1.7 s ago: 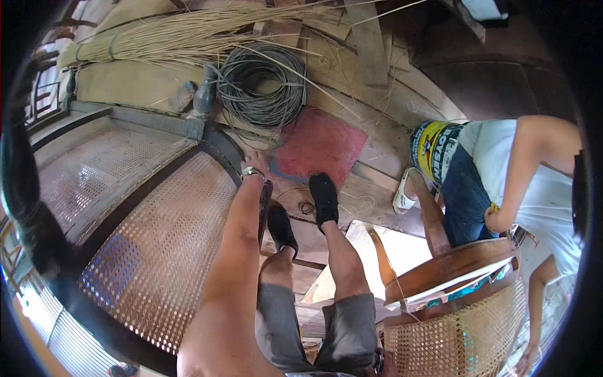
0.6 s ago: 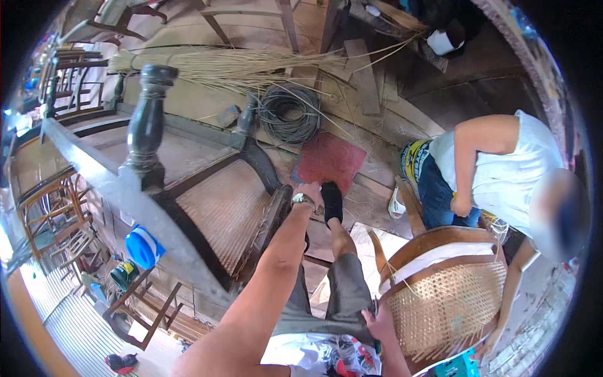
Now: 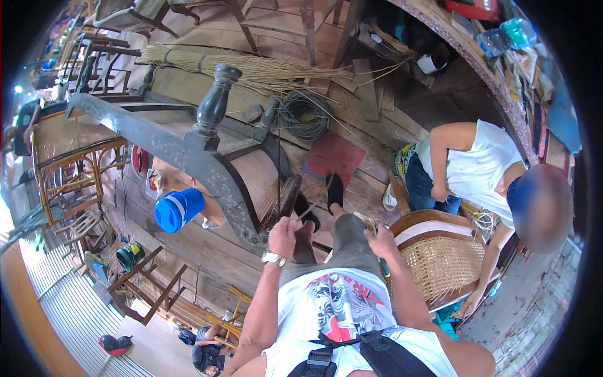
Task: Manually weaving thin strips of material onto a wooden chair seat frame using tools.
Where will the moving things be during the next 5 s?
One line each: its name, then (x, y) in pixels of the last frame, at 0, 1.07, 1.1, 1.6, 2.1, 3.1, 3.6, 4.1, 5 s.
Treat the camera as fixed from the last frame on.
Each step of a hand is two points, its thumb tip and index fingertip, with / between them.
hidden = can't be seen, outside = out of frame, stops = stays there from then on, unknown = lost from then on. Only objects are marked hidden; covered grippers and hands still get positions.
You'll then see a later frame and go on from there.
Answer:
pliers with green and yellow handles: (374, 229) (279, 209) (284, 204) (343, 198) (332, 167) (328, 165) (311, 166) (304, 161) (314, 170)
long dark flat strip: (280, 179) (312, 226) (324, 225) (328, 199) (327, 202) (329, 189) (307, 177) (290, 168) (299, 170)
left hand: (293, 222)/(293, 225) (270, 272)/(278, 283) (278, 270)/(284, 282) (306, 225)/(313, 241) (301, 188)/(312, 202) (324, 177)/(326, 181) (353, 204)/(355, 198) (271, 156)/(275, 158) (281, 157)/(282, 158)
right hand: (366, 232)/(374, 224) (274, 192)/(270, 196) (278, 191)/(276, 194) (326, 184)/(327, 186) (331, 175)/(331, 175) (316, 160)/(322, 159) (307, 167)/(313, 166) (299, 161)/(300, 159) (311, 173)/(313, 166)

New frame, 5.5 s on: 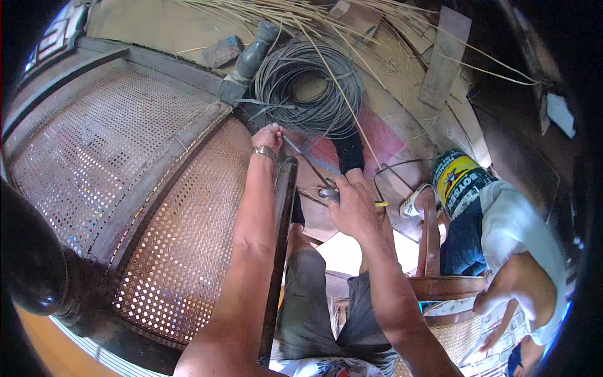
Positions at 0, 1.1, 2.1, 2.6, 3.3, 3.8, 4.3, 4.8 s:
pliers with green and yellow handles: (339, 196) (348, 195) (343, 193) (337, 195) (340, 188) (342, 186) (358, 198) (382, 193)
long dark flat strip: (309, 165) (323, 165) (319, 161) (313, 163) (324, 147) (301, 154) (319, 164) (353, 157)
left hand: (274, 122)/(274, 124) (263, 123)/(265, 123) (246, 68)/(245, 69) (274, 43)/(271, 45) (114, 45)/(141, 63) (238, 119)/(237, 125) (252, 106)/(255, 107) (262, 104)/(264, 104)
right hand: (335, 201)/(339, 182) (344, 196)/(349, 183) (335, 201)/(341, 183) (331, 199)/(335, 183) (335, 192)/(341, 178) (342, 189)/(348, 176) (352, 201)/(358, 193) (376, 187)/(383, 182)

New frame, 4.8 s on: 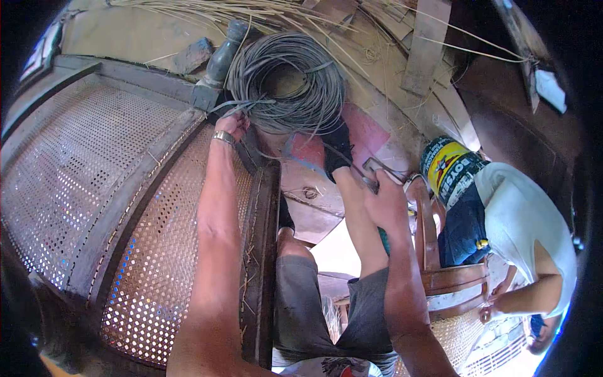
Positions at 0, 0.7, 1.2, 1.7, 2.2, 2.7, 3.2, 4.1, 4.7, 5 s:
pliers with green and yellow handles: (373, 190) (391, 193) (411, 210) (405, 209) (385, 203) (392, 202) (398, 203) (307, 127) (514, 293) (443, 310)
long dark flat strip: (339, 156) (368, 151) (361, 164) (349, 163) (328, 158) (327, 157) (338, 159) (284, 143) (307, 204) (328, 264)
coil of dark grey strips: (285, 82) (317, 70) (323, 72) stops
left hand: (240, 109)/(242, 109) (280, 97)/(276, 95) (303, 110)/(307, 119) (296, 114)/(299, 114) (258, 90)/(260, 89) (249, 83)/(258, 88) (250, 81)/(252, 78) (286, 118)/(290, 106) (375, 153)/(344, 119) (360, 319)/(353, 311)
right hand: (366, 185)/(373, 179) (385, 182)/(391, 179) (400, 202)/(402, 198) (397, 204)/(400, 202) (379, 196)/(383, 194) (382, 197)/(385, 195) (383, 194)/(387, 190) (280, 90)/(280, 92) (546, 229)/(525, 206) (482, 253)/(463, 236)

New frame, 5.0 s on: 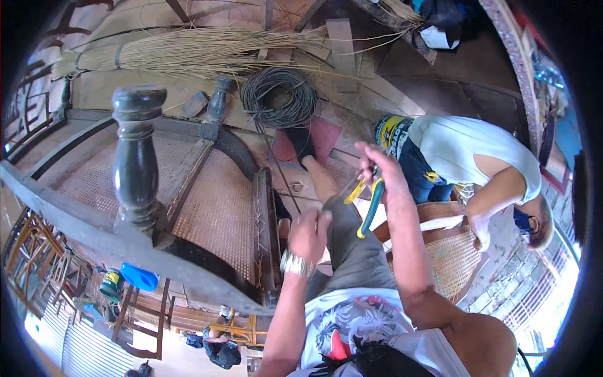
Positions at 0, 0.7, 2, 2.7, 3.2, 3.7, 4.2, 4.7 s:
pliers with green and yellow handles: (367, 193) (295, 200) (310, 135) (329, 142) (303, 313) (303, 361) (278, 338) (275, 351)
long dark flat strip: (285, 179) (271, 160) (284, 137) (274, 149) (278, 217) (285, 296) (273, 343) (303, 353)
left hand: (320, 218)/(316, 217) (196, 333)/(198, 313) (284, 137)/(287, 142) (275, 165)/(283, 169) (204, 347)/(198, 343) (261, 336)/(260, 329) (284, 347)/(277, 342) (321, 357)/(323, 353)
right hand: (365, 148)/(354, 147) (287, 196)/(283, 198) (296, 114)/(294, 118) (307, 132)/(313, 137) (305, 332)/(295, 318) (297, 365)/(303, 353) (282, 344)/(280, 333) (283, 353)/(282, 345)

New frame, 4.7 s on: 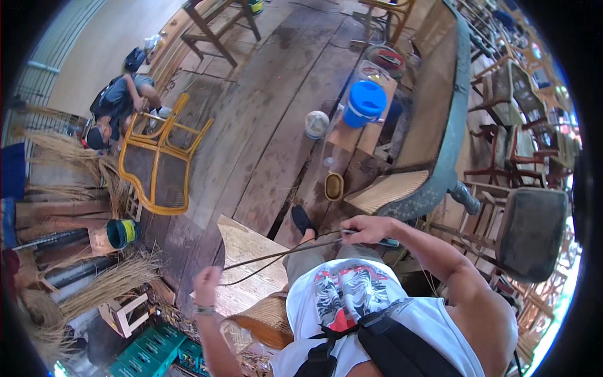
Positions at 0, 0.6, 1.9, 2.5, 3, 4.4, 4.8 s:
pliers with green and yellow handles: (369, 238) (404, 171) (313, 24) outside outside outside outside
long dark flat strip: (278, 254) hidden (271, 34) outside outside outside outside
left hand: (217, 271)/(220, 272) (144, 307)/(144, 308) (261, 41)/(259, 46) outside outside outside outside
right hand: (345, 241)/(348, 240) (378, 155)/(379, 158) (309, 22)/(310, 23) outside outside outside outside

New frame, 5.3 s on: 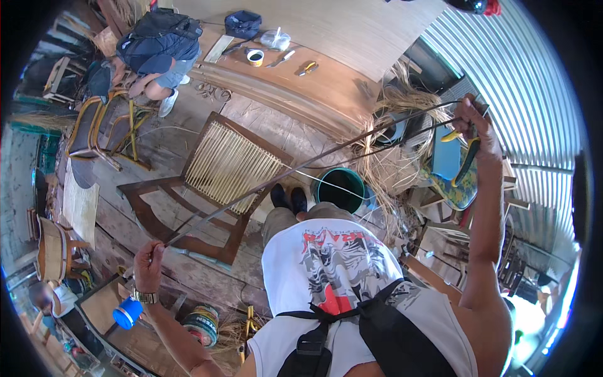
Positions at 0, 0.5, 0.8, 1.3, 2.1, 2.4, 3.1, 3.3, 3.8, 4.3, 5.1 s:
pliers with green and yellow handles: (467, 141) (489, 106) (473, 83) (349, 62) (268, 40) (212, 47) (171, 95) (184, 93) (229, 44) (292, 14) (283, 96)
long dark flat strip: (316, 158) (280, 125) (259, 106) (269, 45) (282, 129) (264, 145) (252, 136) (260, 138) (250, 119) (241, 110) (344, 175)
left hand: (158, 248)/(160, 249) (123, 236)/(123, 234) (106, 255)/(107, 255) (227, 159)/(232, 151) (302, 210)/(307, 211) (308, 216)/(312, 218) (350, 185)/(350, 186) (348, 189)/(348, 190) (303, 151)/(300, 151) (283, 156)/(283, 153) (408, 294)/(412, 295)
right hand: (465, 104)/(466, 108) (496, 64)/(498, 82) (467, 39)/(472, 56) (318, 38)/(336, 50) (234, 49)/(245, 44) (187, 66)/(194, 57) (164, 113)/(164, 105) (174, 112)/(172, 105) (201, 57)/(204, 51) (264, 27)/(269, 21) (268, 114)/(270, 108)

